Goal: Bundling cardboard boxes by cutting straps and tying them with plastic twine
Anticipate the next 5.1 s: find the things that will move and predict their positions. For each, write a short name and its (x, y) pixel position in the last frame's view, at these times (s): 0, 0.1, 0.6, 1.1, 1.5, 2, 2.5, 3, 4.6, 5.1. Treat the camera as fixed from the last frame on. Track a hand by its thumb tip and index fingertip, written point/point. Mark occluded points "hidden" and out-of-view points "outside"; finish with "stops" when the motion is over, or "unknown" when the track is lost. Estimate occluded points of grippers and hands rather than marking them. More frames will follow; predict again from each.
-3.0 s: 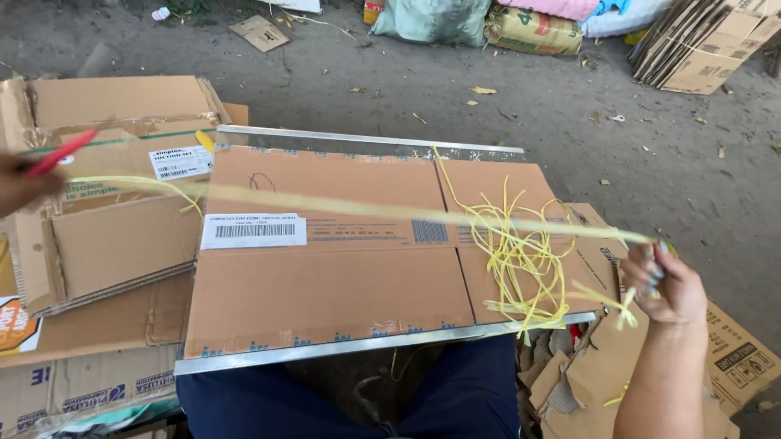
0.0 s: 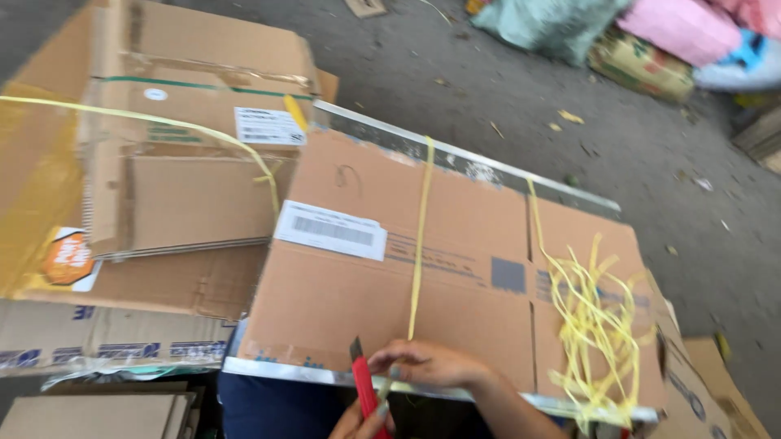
red utility knife: (365, 388) (395, 384) (542, 401) (591, 417) outside (627, 417) (585, 339) (583, 355) stops
yellow plastic twine strand: (417, 280) (421, 292) (421, 306) (417, 299) (409, 303) (413, 307) (407, 316) (392, 281) (379, 286) (413, 290)
frayed yellow plastic twine strand: (140, 117) (140, 117) (140, 117) (140, 117) (140, 117) (140, 117) (140, 117) (140, 117) hidden outside
left hand: (381, 412)/(389, 392) (403, 400)/(405, 415) (411, 437)/(409, 403) outside/(401, 413) (384, 434)/(388, 409) outside/(399, 413) outside/(409, 405) (408, 398)/(412, 344) unknown
right hand: (394, 372)/(374, 364) (398, 382)/(379, 385) (556, 391)/(525, 370) (608, 419)/(579, 412) outside/(636, 417) (631, 427)/(640, 402) (575, 363)/(591, 335) (408, 421)/(393, 388) (441, 367)/(431, 333) (442, 366)/(439, 330)

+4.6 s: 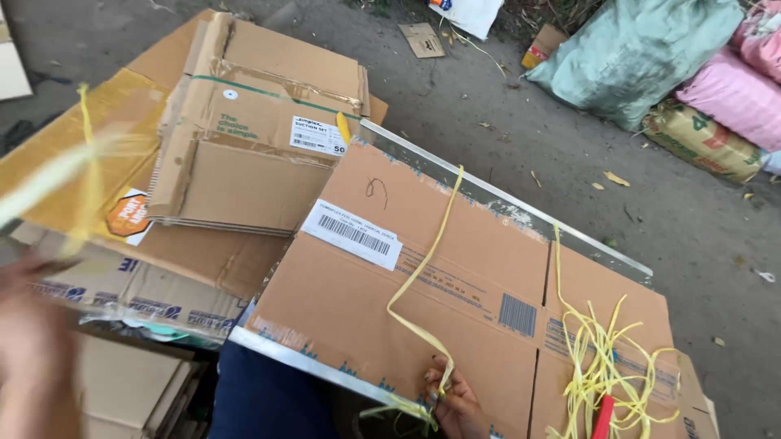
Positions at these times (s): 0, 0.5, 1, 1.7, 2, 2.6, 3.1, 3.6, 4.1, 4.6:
yellow plastic twine strand: (393, 305) (423, 310) (460, 341) (443, 394) (433, 406) (477, 434) (468, 426) (457, 420) outside outside
right hand: (441, 396)/(437, 360) (440, 391)/(442, 354) (449, 400)/(452, 377) (429, 429)/outside outside/(478, 429) outside outside outside/(460, 434) outside outside

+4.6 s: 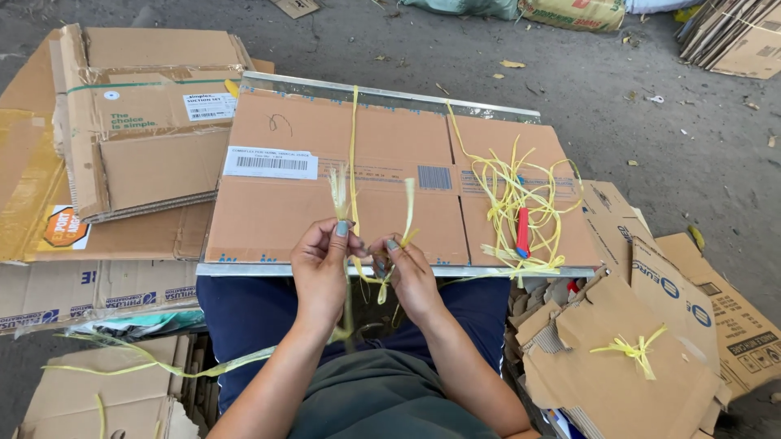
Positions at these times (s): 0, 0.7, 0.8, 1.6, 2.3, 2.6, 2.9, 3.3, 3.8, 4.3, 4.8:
yellow plastic twine strand: (355, 219) (362, 188) (361, 188) (365, 206) (359, 209) (370, 212) (376, 207) (374, 211) (370, 206) (365, 204) (361, 202)
frayed yellow plastic twine strand: (238, 361) (238, 355) (238, 353) (248, 343) (243, 351) (242, 353) stops
left hand: (342, 225)/(351, 225) (353, 243)/(363, 250) (357, 245)/(367, 254) (389, 285)/(400, 261) (376, 276)/(387, 271) (377, 279)/(391, 273) (382, 271)/(383, 243) (383, 276)/(391, 264) (368, 260)/(376, 259) (369, 262)/(378, 261) (370, 268)/(373, 262)
right hand: (388, 245)/(371, 250) (374, 272)/(365, 259) (383, 265)/(373, 251) (406, 244)/(399, 238) (411, 245)/(404, 234) (409, 247)/(405, 239) (403, 247)/(398, 242) (401, 247)/(396, 242) (386, 246)/(360, 229) (393, 236)/(387, 236) (369, 272)/(385, 252)

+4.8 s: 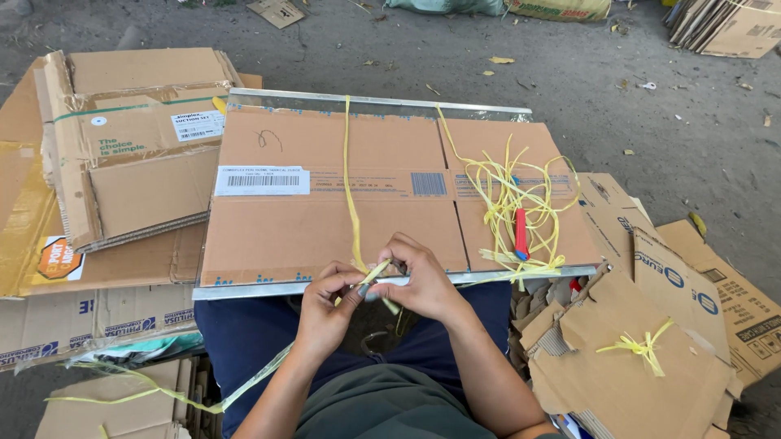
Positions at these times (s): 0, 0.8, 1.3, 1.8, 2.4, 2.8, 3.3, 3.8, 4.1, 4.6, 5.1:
yellow plastic twine strand: (355, 222) (341, 219) (353, 220) (325, 224) (340, 222) (352, 221) (354, 223) (347, 224) (357, 223) stops
frayed yellow plastic twine strand: (238, 390) (236, 391) (243, 390) (244, 382) (245, 384) (244, 380) (245, 378) stops
left hand: (368, 288)/(370, 282) (366, 286)/(374, 287) (360, 287)/(363, 270) (360, 298)/(366, 278) (366, 294)/(371, 287) (367, 300)/(374, 291) (371, 291)/(374, 282) (365, 288)/(366, 281) (357, 281)/(358, 272) (358, 277)/(348, 283) (367, 291)/(366, 277)
right hand: (366, 294)/(382, 272) (373, 284)/(371, 282) (369, 287)/(366, 280) (367, 296)/(368, 289) (377, 294)/(373, 278) (379, 299)/(380, 285) (377, 290)/(379, 278) (373, 287)/(372, 276) (369, 287)/(367, 283) (363, 289)/(365, 286) (369, 285)/(371, 283)

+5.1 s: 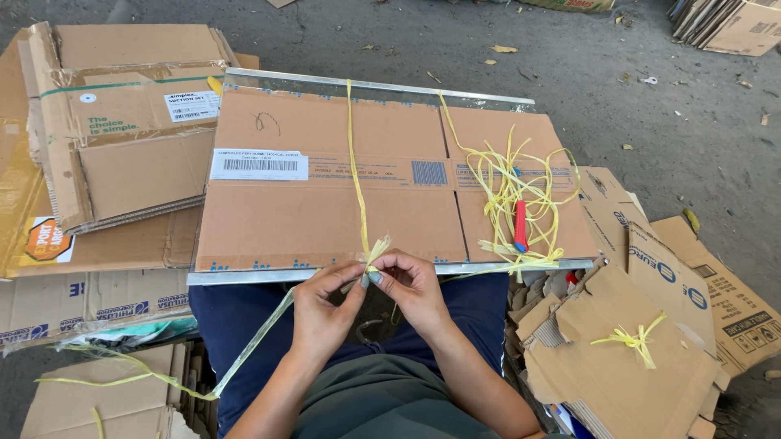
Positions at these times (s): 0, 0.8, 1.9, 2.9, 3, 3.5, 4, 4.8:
yellow plastic twine strand: (362, 211) (366, 215) (362, 211) (368, 211) (367, 215) (346, 216) (358, 213) (351, 214)
left hand: (366, 281)/(365, 267) (362, 283)/(364, 283) (361, 275)/(362, 274) (365, 280)/(361, 287) (369, 286)/(363, 292) (377, 289)/(375, 288) stops
right hand: (368, 275)/(370, 273) (371, 273)/(365, 273) (373, 271)/(374, 272) (373, 276)/(369, 276) (375, 281)/(370, 281) (382, 283)/(380, 282) (380, 283)/(383, 279) (378, 294)/(383, 286)

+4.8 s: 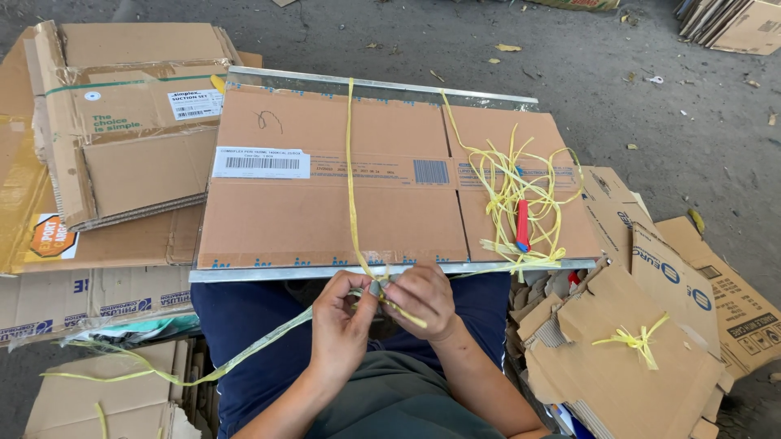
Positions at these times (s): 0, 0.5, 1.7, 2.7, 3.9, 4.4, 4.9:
yellow plastic twine strand: (353, 213) (367, 215) (369, 213) (372, 214) (376, 199) (362, 201) (351, 200)
frayed yellow plastic twine strand: (242, 356) (241, 357) (241, 354) (243, 352) (259, 311) (251, 313) (256, 317)
right hand: (379, 294)/(385, 285) (378, 295)/(384, 286) (382, 285)/(383, 277) (382, 300)/(382, 292) (386, 283)/(386, 273) (387, 284)/(387, 271) (400, 280)/(401, 275)

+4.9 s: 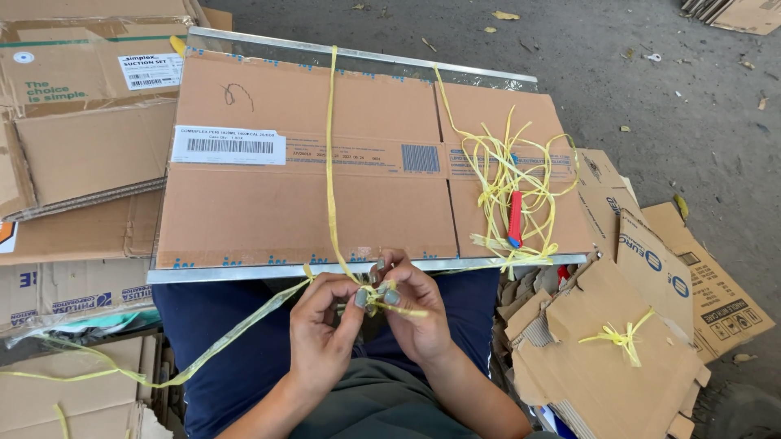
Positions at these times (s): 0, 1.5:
yellow plastic twine strand: (331, 207) (349, 208)
left hand: (363, 302)/(366, 299) (370, 310)/(365, 279)

